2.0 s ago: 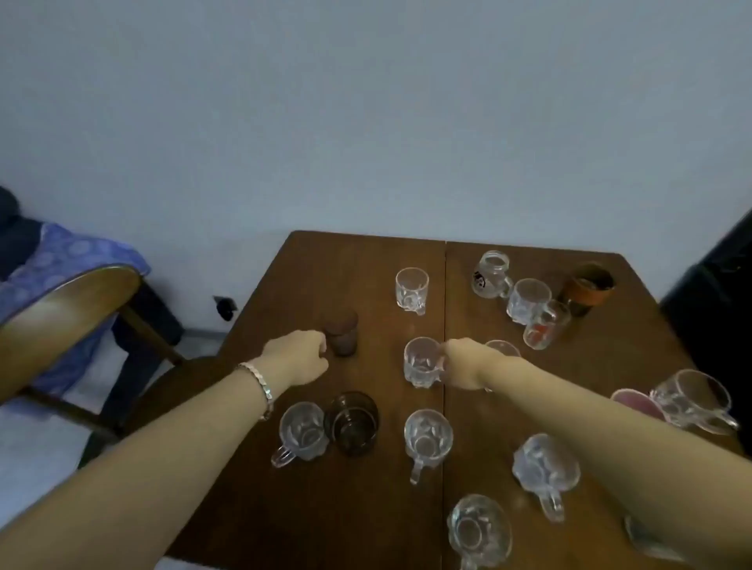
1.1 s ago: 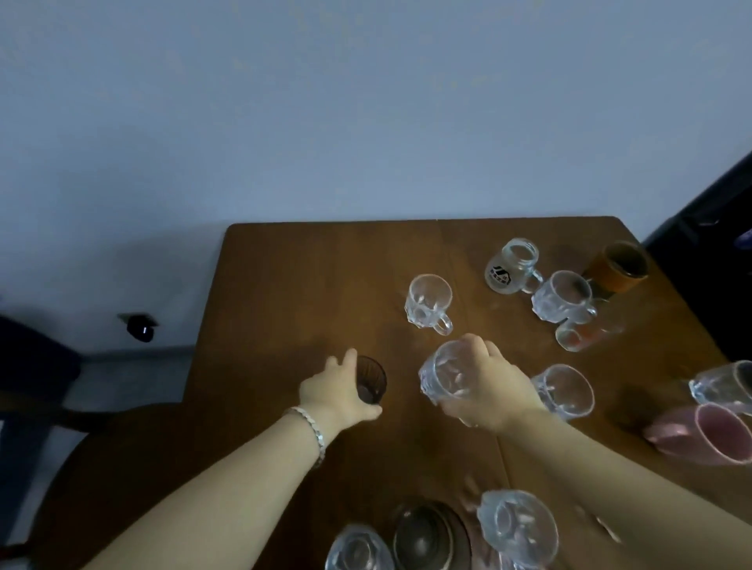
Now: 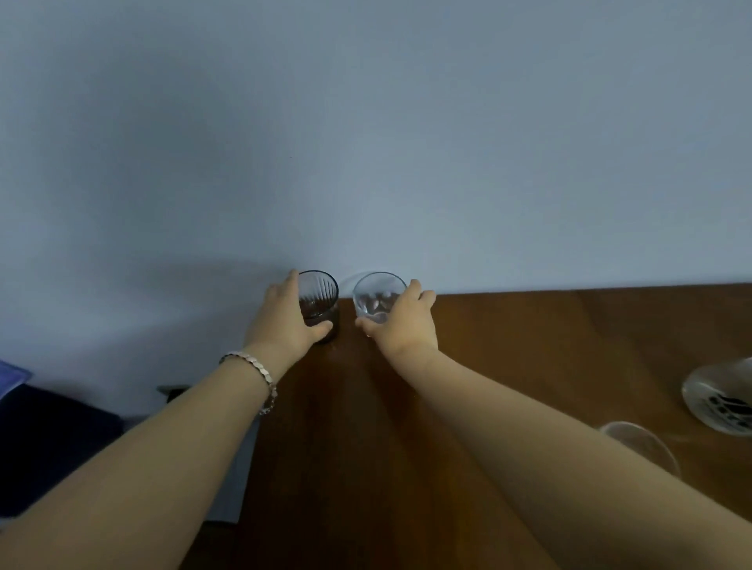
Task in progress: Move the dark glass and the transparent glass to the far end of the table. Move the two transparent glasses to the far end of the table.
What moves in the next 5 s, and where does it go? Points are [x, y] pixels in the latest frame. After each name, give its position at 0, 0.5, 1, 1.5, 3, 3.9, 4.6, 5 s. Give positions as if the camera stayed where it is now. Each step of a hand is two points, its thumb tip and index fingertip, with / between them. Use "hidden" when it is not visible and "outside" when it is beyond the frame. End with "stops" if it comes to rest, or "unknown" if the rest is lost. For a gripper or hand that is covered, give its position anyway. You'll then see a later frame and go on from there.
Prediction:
wide dark green glass: outside outside outside outside [457, 299] stops
clear glass mug: [637, 449] [637, 449] outside outside [523, 305] stops
clear glass mug: outside outside outside outside outside outside outside [275, 486]
clear glass mug: outside outside outside outside outside outside outside [464, 533]
left hand: [330, 324]/[294, 270] [411, 500]/[404, 465] outside outside [494, 367]/[481, 330] outside outside [312, 546]/[263, 454]
right hand: [358, 320]/[407, 284] [595, 504]/[588, 411] outside outside [548, 375]/[560, 342] outside outside outside/[483, 460]

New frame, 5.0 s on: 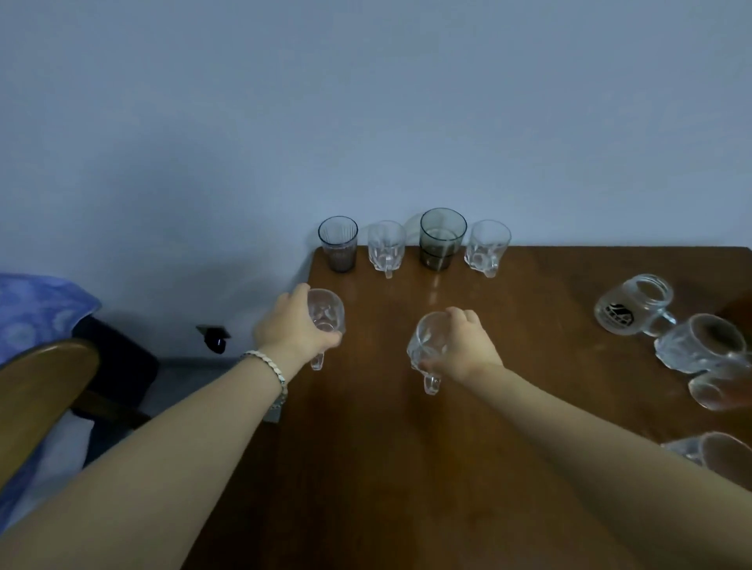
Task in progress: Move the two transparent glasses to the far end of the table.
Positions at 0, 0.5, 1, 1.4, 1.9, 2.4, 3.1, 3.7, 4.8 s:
clear glass mug: [323, 316] [334, 284] [327, 290] stops
clear glass mug: [430, 343] [378, 283] stops
clear glass mug: outside outside outside outside outside outside [638, 487] [450, 294] [430, 285]
clear glass mug: [712, 456] [712, 456] [712, 456] [712, 456] [740, 481] outside outside [539, 341] [483, 286]
left hand: [346, 337]/[316, 298] [347, 294]/[322, 258] [378, 319]/[370, 309] [579, 485]/[567, 466] outside/[672, 554] outside [686, 528]/[631, 429] [460, 318]/[446, 259] [533, 362]/[524, 345]
right hand: [415, 360]/[444, 308] [364, 295]/[392, 251] [472, 415]/[475, 398] [709, 490]/[710, 447] [751, 524]/[745, 447] outside outside [542, 366]/[542, 302] [629, 450]/[597, 435]

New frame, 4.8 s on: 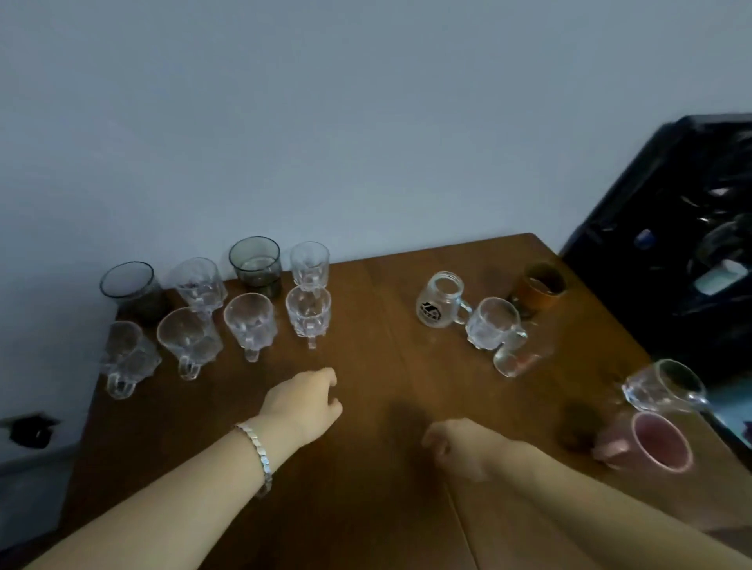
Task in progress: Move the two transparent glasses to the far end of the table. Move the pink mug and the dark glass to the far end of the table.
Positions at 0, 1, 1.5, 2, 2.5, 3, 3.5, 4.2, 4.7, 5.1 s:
pink mug: [646, 443] [646, 443] [629, 462] [293, 485] [125, 429] [129, 419] [118, 439] stops
smoky gray glass: hidden outside outside [477, 482] [292, 468] [193, 398] [186, 405] stops
wide clear glass mug: outside outside outside outside outside outside outside outside [661, 422] [650, 408]
left hand: [341, 392]/[338, 373] [685, 493]/[659, 400] [683, 499]/[637, 425] [339, 515]/[276, 457] [149, 446]/[99, 421] [147, 430]/[86, 408] [255, 490]/[259, 461] [466, 561]/[458, 536] [581, 397]/[548, 349] [567, 370]/[538, 333]
right hand: [443, 453]/[423, 444] outside outside [479, 524]/[468, 433] [268, 507]/[282, 420] [162, 436]/[195, 362] [426, 553]/[429, 506] outside [666, 424]/[664, 389] [656, 406]/[647, 371]

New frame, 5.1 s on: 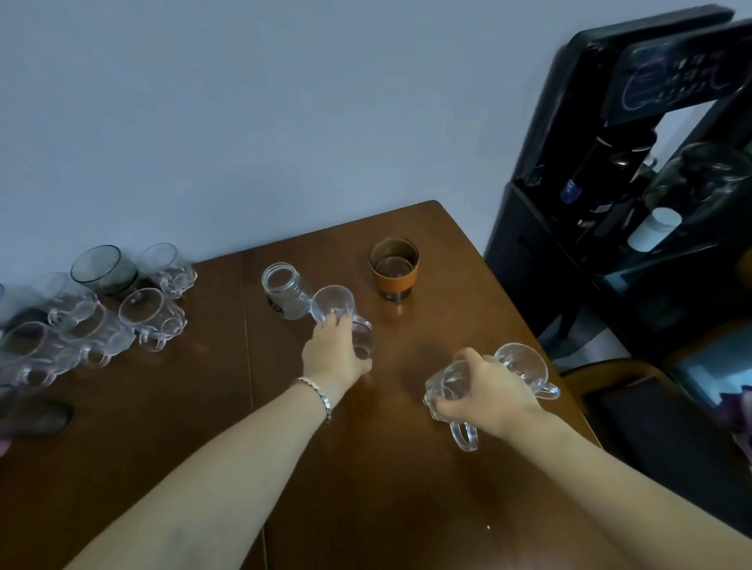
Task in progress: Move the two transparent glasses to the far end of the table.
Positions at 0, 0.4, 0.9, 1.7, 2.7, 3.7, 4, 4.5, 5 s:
clear glass with red print: [358, 338] [251, 421] [47, 412] [76, 401] stops
wide clear glass mug: [450, 394] [381, 406] [160, 455] [138, 378] [140, 384] stops
glass jar mug with black logo: [286, 290] [286, 290] [286, 290] [286, 290] [286, 290] [286, 290] [292, 292] [253, 408] outside
clear glass mug: [333, 306] [333, 306] [333, 306] [333, 306] [333, 306] [355, 326] [368, 333] [343, 398] [132, 520]
left hand: [373, 356]/[352, 318] [263, 431]/[237, 382] [37, 432]/[15, 395] [60, 417]/[49, 351] [106, 430]/[116, 424] [284, 308]/[256, 272] [298, 291]/[280, 262] [244, 426]/[236, 381] outside
right hand: [430, 394]/[451, 353] [349, 419]/[370, 366] [102, 477]/[154, 415] [93, 393]/[139, 340] [221, 443]/[249, 424] [344, 342]/[346, 289] [356, 352]/[358, 295] [317, 432]/[323, 354] outside/[80, 488]

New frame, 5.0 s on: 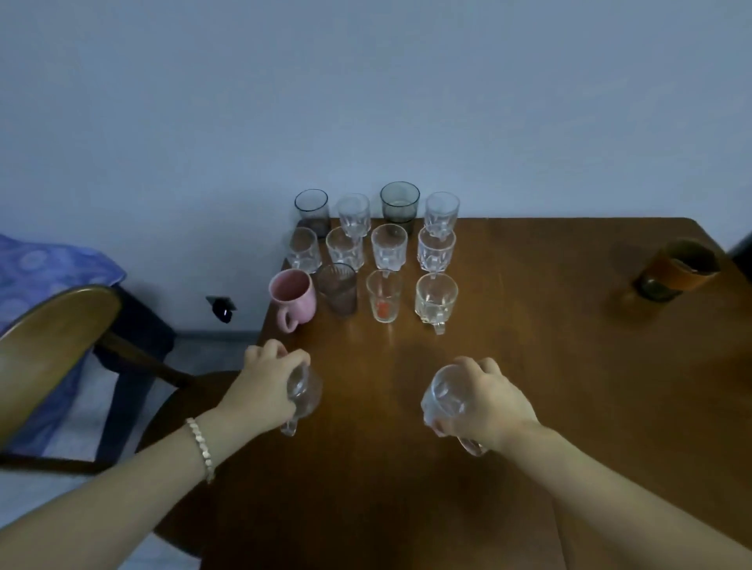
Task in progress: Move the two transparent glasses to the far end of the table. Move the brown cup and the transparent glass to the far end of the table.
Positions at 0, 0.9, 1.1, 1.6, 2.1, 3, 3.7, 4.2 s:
glass jar mug with black logo: [301, 391] [287, 362] [269, 357] stops
clear glass mug: [449, 400] [329, 353] [321, 356] stops
brown cup with orange sleeve: [676, 270] [676, 270] [676, 270] [676, 270] [676, 270] [660, 314] [385, 345] [391, 346]
clear glass mug: outside outside outside outside outside [749, 373] [536, 401] [444, 359]
left hand: [294, 405]/[311, 363] [269, 365]/[286, 323] [291, 366]/[304, 320] [549, 403]/[553, 387] [693, 378]/[684, 360] [701, 338]/[656, 280] [412, 369]/[370, 316] [406, 369]/[376, 311]
right hand: [433, 423]/[449, 355] [297, 359]/[343, 319] [353, 386]/[368, 373] [696, 449]/[699, 445] outside outside [534, 415]/[545, 358] [422, 360]/[455, 328]

